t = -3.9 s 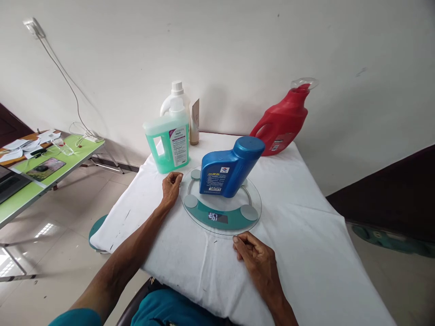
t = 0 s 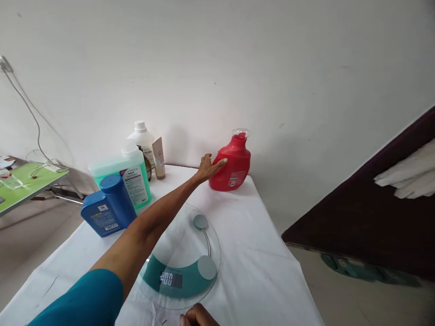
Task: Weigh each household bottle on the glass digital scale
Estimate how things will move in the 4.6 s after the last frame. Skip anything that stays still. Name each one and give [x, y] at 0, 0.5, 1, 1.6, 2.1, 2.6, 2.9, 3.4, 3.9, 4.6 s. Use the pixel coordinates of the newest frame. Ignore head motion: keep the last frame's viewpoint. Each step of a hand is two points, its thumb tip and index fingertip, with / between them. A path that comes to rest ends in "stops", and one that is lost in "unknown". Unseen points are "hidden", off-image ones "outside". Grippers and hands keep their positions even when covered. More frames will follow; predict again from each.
red detergent bottle: [230, 166] [233, 164] [215, 156] [177, 200] stops
left hand: [229, 163]/[216, 159] [235, 160]/[221, 167] [209, 150]/[190, 165] [162, 204]/[148, 214] [161, 202]/[153, 213] [132, 220]/[142, 210] [125, 225]/[136, 218] [129, 225]/[137, 221] stops

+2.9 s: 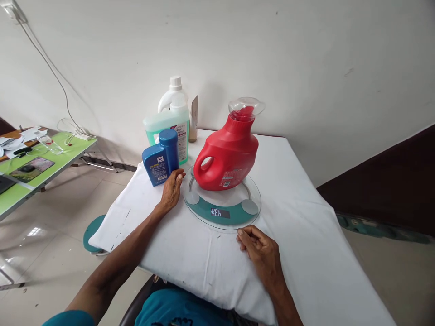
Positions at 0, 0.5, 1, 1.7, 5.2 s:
red detergent bottle: [228, 154] [228, 154] [228, 154] [228, 154] [213, 119]
left hand: [181, 175]/[185, 172] [182, 176]/[184, 175] [182, 176]/[184, 176] [182, 176]/[184, 176] [214, 116]/[205, 126]

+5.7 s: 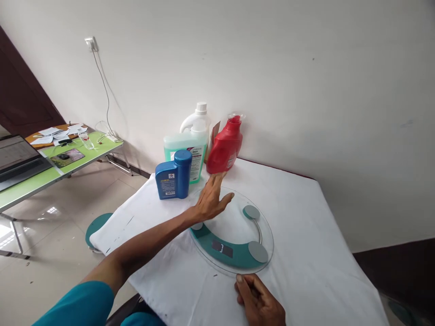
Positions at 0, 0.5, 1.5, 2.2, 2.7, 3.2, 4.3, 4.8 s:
blue oil bottle: [173, 177] [173, 177] [176, 171] [245, 192] stops
left hand: [232, 192]/[227, 174] [174, 179]/[162, 169] [178, 177]/[169, 171] [248, 200]/[234, 182] [247, 201]/[235, 183] [193, 180]/[186, 189] [184, 181]/[176, 191] [184, 181]/[177, 191]

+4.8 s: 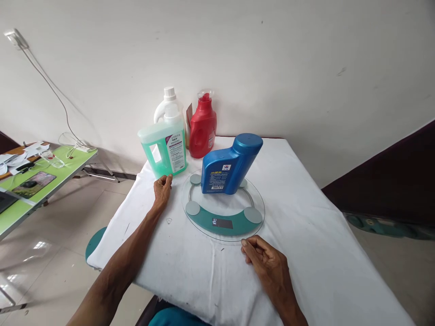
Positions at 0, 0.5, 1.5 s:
left hand: [172, 174]/[167, 186] [172, 173]/[167, 186] [206, 181]/[195, 163]

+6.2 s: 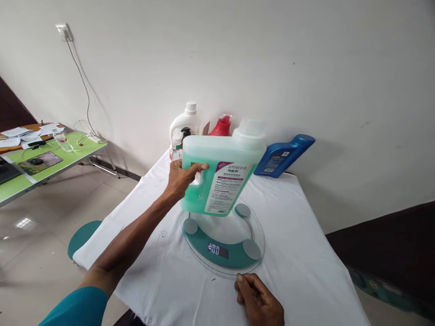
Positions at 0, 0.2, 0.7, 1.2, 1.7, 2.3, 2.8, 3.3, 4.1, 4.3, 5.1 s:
translucent jug of green liquid: [220, 174] [235, 186] stops
left hand: [211, 162]/[188, 174] [230, 177]/[205, 185] [233, 183]/[208, 187] [191, 175]/[191, 182] [182, 183]/[177, 194] stops

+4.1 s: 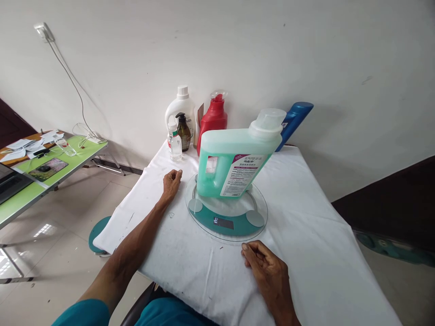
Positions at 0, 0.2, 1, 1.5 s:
left hand: [182, 170]/[178, 181] [182, 170]/[178, 181] [182, 168]/[179, 180] [195, 154]/[200, 159]

